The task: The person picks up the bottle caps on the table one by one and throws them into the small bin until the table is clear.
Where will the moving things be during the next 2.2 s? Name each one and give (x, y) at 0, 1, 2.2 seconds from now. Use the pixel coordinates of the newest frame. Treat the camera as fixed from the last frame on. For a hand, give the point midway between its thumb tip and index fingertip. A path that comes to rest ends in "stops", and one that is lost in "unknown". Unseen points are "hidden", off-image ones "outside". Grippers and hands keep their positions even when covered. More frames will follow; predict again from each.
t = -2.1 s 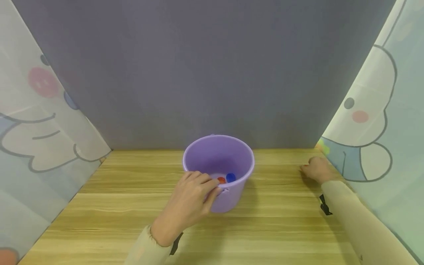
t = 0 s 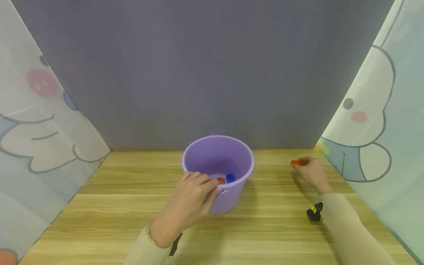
orange bottle cap: (296, 163) (284, 161) (271, 158)
right hand: (299, 164) (286, 162) (273, 159)

